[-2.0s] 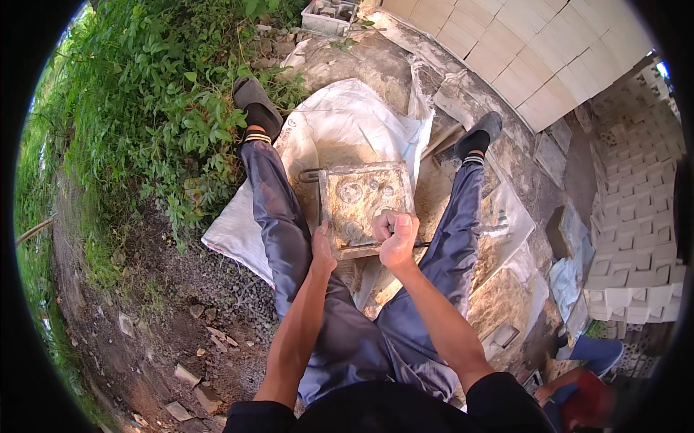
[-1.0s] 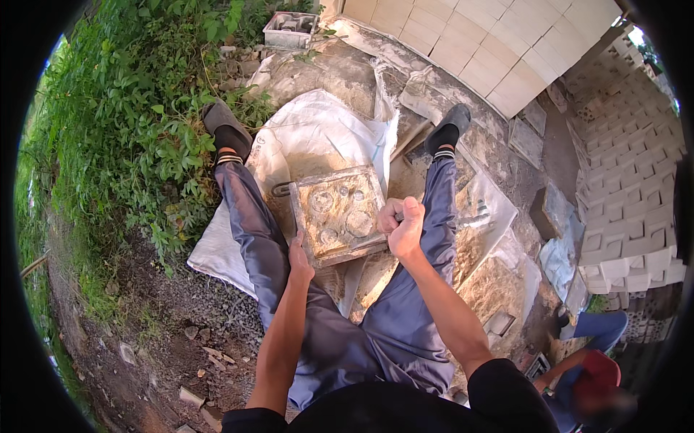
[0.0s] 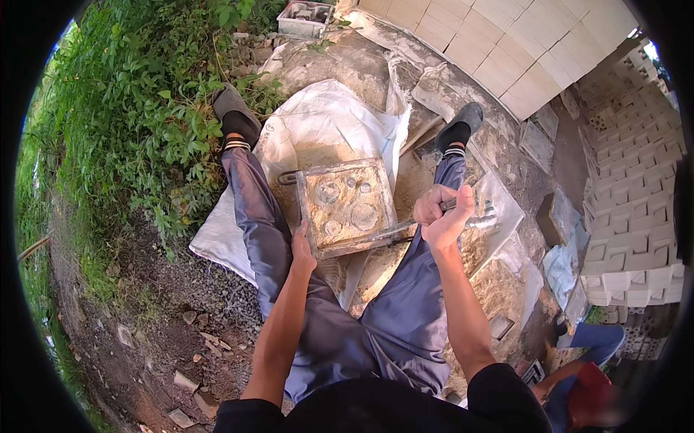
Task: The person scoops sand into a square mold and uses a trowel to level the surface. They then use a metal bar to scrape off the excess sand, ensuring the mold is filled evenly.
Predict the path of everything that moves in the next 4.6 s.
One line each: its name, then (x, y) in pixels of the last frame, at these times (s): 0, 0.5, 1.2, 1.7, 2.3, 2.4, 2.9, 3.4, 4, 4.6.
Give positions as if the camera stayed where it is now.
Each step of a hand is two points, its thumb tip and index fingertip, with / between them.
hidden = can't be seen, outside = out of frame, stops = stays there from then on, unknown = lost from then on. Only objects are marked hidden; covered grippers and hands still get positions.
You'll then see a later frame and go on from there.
metal bar tool with flat T-shaped head: (410, 222) (376, 226) (351, 225) (342, 228) (346, 227) (346, 227) (350, 227) (388, 227) (395, 225) (425, 212)
right hand: (466, 186)/(438, 218) (436, 191)/(406, 221) (399, 180)/(380, 217) (393, 181)/(373, 219) (340, 217)/(340, 237) (346, 207)/(342, 233) (386, 186)/(369, 222) (431, 197)/(405, 227) (434, 196)/(413, 222) (492, 188)/(452, 203)

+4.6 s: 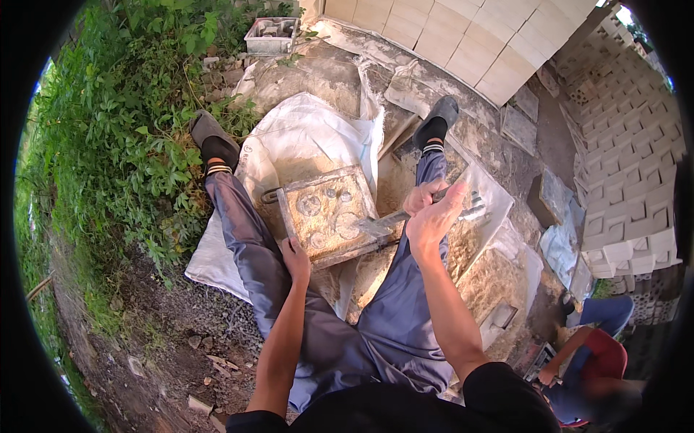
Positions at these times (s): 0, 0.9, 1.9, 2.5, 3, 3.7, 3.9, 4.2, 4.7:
metal bar tool with flat T-shaped head: (399, 215) (383, 209) (394, 213) (388, 221) (374, 207) (335, 225) (341, 219) (331, 228) (338, 224)
right hand: (464, 183)/(427, 204) (401, 175)/(393, 194) (416, 177)/(405, 198) (412, 188)/(403, 207) (400, 169)/(389, 182) (366, 185)/(355, 207) (382, 175)/(368, 202) (361, 198)/(350, 220) (383, 186)/(369, 211)

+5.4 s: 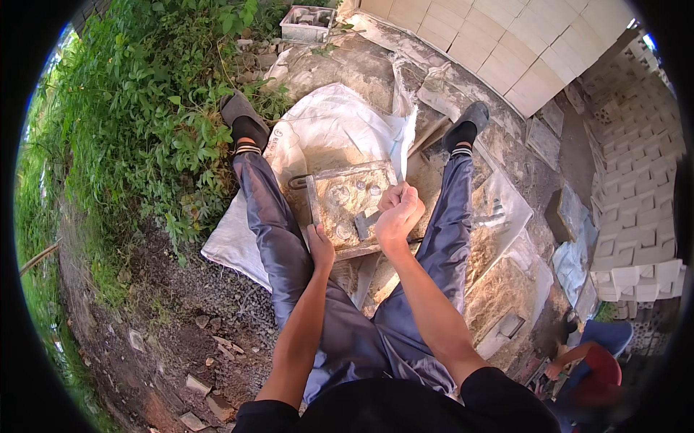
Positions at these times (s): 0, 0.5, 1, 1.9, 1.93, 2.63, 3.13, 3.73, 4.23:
metal bar tool with flat T-shaped head: (375, 218) (384, 218) (387, 209) (381, 214) (379, 216) (411, 199) (411, 200) (402, 196) (327, 215)
left hand: (320, 225)/(319, 231) (319, 226)/(319, 230) (317, 227)/(318, 232) (319, 225)/(319, 231) (319, 225)/(319, 230) (381, 238)/(367, 210) (355, 231)/(352, 210) (337, 232)/(330, 212) (321, 220)/(320, 218)
right hand: (418, 191)/(395, 208) (433, 180)/(411, 204) (439, 166)/(407, 189) (418, 175)/(398, 201) (411, 180)/(392, 204) (446, 157)/(427, 181) (448, 161)/(427, 185) (444, 152)/(428, 180) (360, 165)/(349, 190)

